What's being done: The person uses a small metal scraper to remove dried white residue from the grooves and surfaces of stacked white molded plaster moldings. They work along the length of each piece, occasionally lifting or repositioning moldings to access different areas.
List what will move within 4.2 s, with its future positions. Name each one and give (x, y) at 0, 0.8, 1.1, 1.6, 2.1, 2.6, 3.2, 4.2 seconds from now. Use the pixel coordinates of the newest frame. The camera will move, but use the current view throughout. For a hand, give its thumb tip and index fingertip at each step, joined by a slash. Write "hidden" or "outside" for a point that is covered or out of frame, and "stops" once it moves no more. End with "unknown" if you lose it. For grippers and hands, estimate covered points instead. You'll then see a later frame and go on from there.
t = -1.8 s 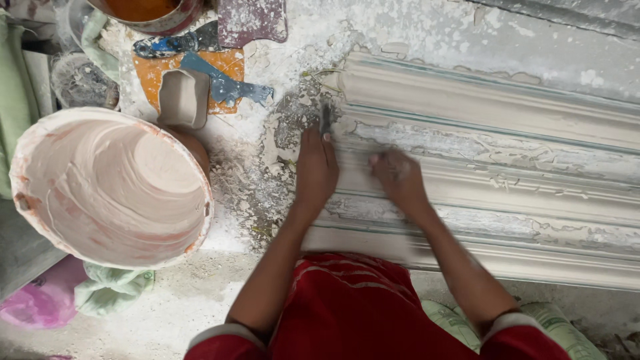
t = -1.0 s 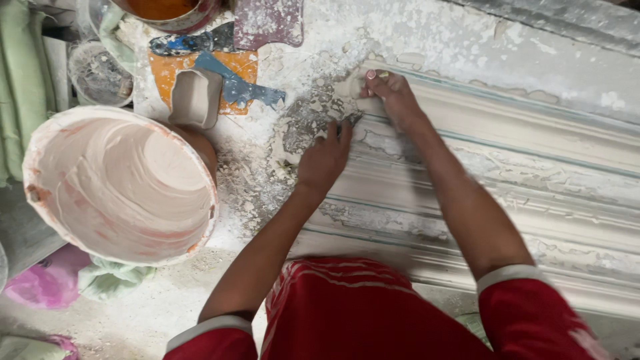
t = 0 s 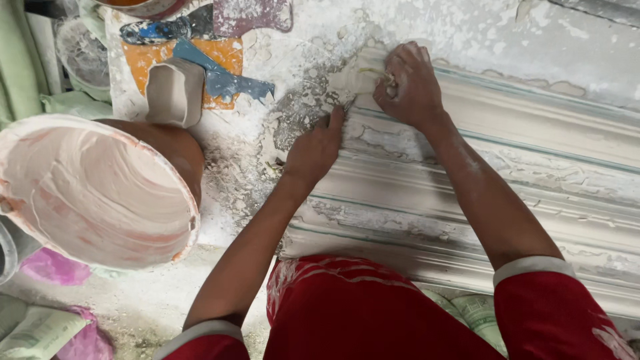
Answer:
small metal scraper with purple handle: (342, 110) (343, 105) (344, 107) (343, 105) (342, 103) (351, 65) (348, 92) (344, 108)
left hand: (330, 138)/(337, 108) (341, 130)/(339, 116) (334, 132)/(338, 102) (349, 114)/(349, 83) (332, 128)/(336, 107) (351, 86)/(339, 61) (337, 122)/(342, 97) (336, 129)/(336, 110)
right hand: (380, 78)/(388, 71) (385, 92)/(383, 88) (389, 87)/(378, 79) (385, 92)/(376, 74) (375, 82)/(375, 75) (373, 85)/(378, 79) (386, 85)/(394, 96) (384, 94)/(397, 97)

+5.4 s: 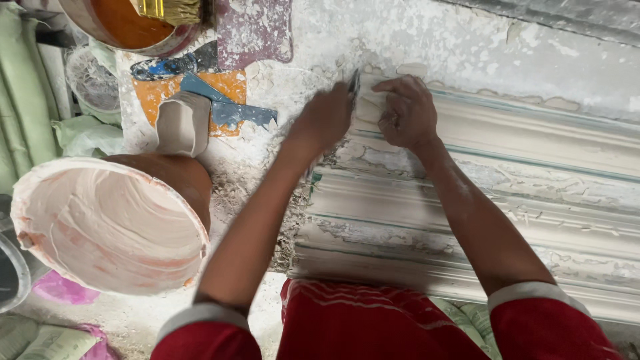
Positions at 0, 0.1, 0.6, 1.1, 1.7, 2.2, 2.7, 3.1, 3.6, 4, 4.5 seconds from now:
small metal scraper with purple handle: (351, 92) (339, 117) (341, 147) (344, 150) (340, 139) (350, 124) (354, 119) (350, 102) (351, 243) (448, 230) (501, 127)
left hand: (349, 103)/(350, 109) (337, 133)/(337, 121) (330, 162)/(336, 145) (333, 157)/(336, 146) (343, 150)/(340, 140) (339, 146)/(349, 139) (343, 137)/(342, 127) (341, 118)/(342, 119) (354, 245)/(362, 250) (446, 237)/(455, 239) (474, 136)/(480, 116)
right hand: (391, 113)/(397, 117) (391, 114)/(395, 115) (387, 113)/(394, 116) (383, 109)/(396, 116) (385, 106)/(397, 116) (386, 102)/(395, 111) (392, 108)/(387, 106) (392, 112)/(377, 96) (442, 144)/(454, 116) (473, 275)/(467, 234) (528, 149)/(509, 124)

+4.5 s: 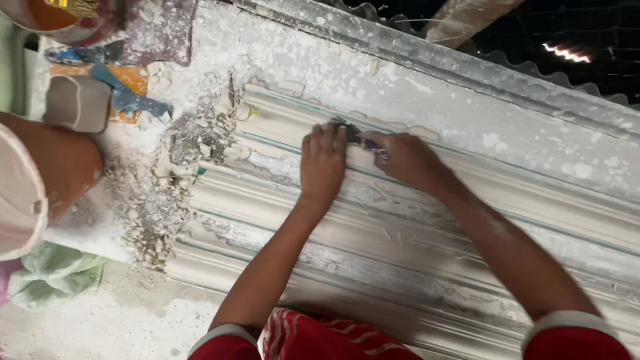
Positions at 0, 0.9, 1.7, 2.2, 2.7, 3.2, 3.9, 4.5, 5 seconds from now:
small metal scraper with purple handle: (358, 138) (355, 126) (275, 97) (316, 131) (328, 122) (508, 183) (561, 198) outside outside
left hand: (339, 145)/(343, 128) (331, 132)/(336, 126) (260, 104)/(256, 96) (326, 149)/(316, 128) (321, 126)/(337, 119) (509, 187)/(515, 183) (555, 200)/(573, 190) outside outside
right hand: (377, 159)/(365, 137) (363, 132)/(355, 121) (296, 111)/(284, 97) (320, 183)/(328, 155) (537, 251)/(527, 252) (530, 253)/(545, 242) outside outside outside

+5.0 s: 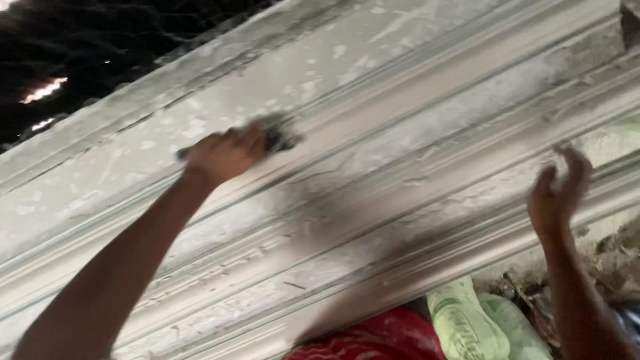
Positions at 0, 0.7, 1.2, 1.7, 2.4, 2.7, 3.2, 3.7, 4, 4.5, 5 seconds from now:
small metal scraper with purple handle: (255, 143) outside outside (331, 276) outside outside outside outside outside outside outside
left hand: (252, 150)/(261, 137) outside outside (348, 284)/(355, 280) outside outside outside outside outside outside outside
right hand: (558, 166)/(559, 150) (505, 75)/(522, 33) (507, 76)/(522, 36) (517, 75)/(519, 46) (243, 269)/(256, 272) (162, 276)/(155, 264) (63, 323)/(68, 303) outside outside outside outside

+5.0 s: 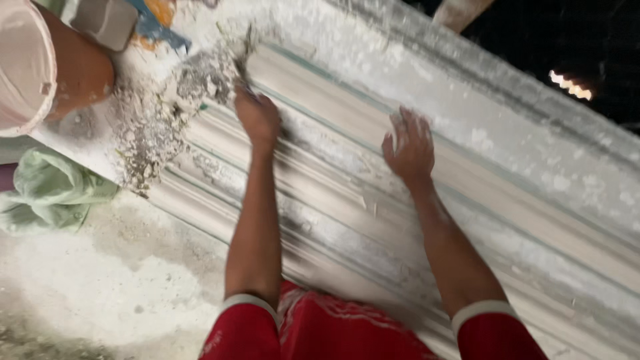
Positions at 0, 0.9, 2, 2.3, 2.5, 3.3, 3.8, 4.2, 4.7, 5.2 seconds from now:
small metal scraper with purple handle: (244, 78) (338, 131) outside outside outside outside outside outside outside outside
left hand: (258, 92)/(238, 83) (310, 144)/(327, 137) outside/(639, 297) outside outside outside outside outside outside outside
right hand: (389, 135)/(393, 116) (452, 280)/(475, 271) outside outside outside outside outside outside outside outside

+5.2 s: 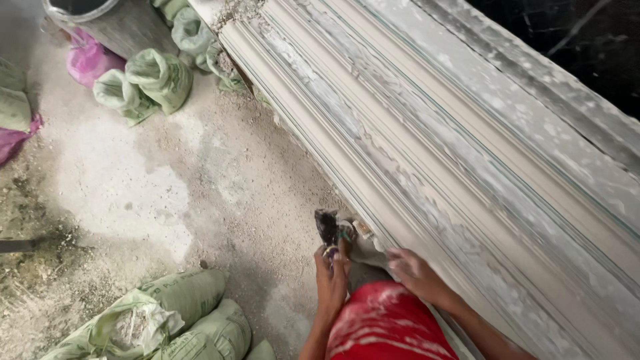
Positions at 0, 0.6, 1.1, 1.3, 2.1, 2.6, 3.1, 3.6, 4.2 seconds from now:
small metal scraper with purple handle: (329, 238) (336, 90) (336, 51) (346, 52) (320, 28) (318, 33) (398, 121) (457, 161) (527, 233)
left hand: (336, 254)/(334, 246) (313, 83)/(307, 71) (327, 56)/(336, 52) (340, 56)/(337, 59) (313, 16)/(326, 37) (307, 25)/(323, 34) (392, 116)/(405, 124) (450, 151)/(453, 161) (521, 222)/(531, 230)
right hand: (391, 265)/(386, 250) (337, 102)/(343, 92) (333, 48)/(340, 48) (342, 49)/(350, 50) (297, 43)/(312, 43) (393, 165)/(418, 163) (398, 171)/(416, 176) (390, 165)/(410, 163) outside

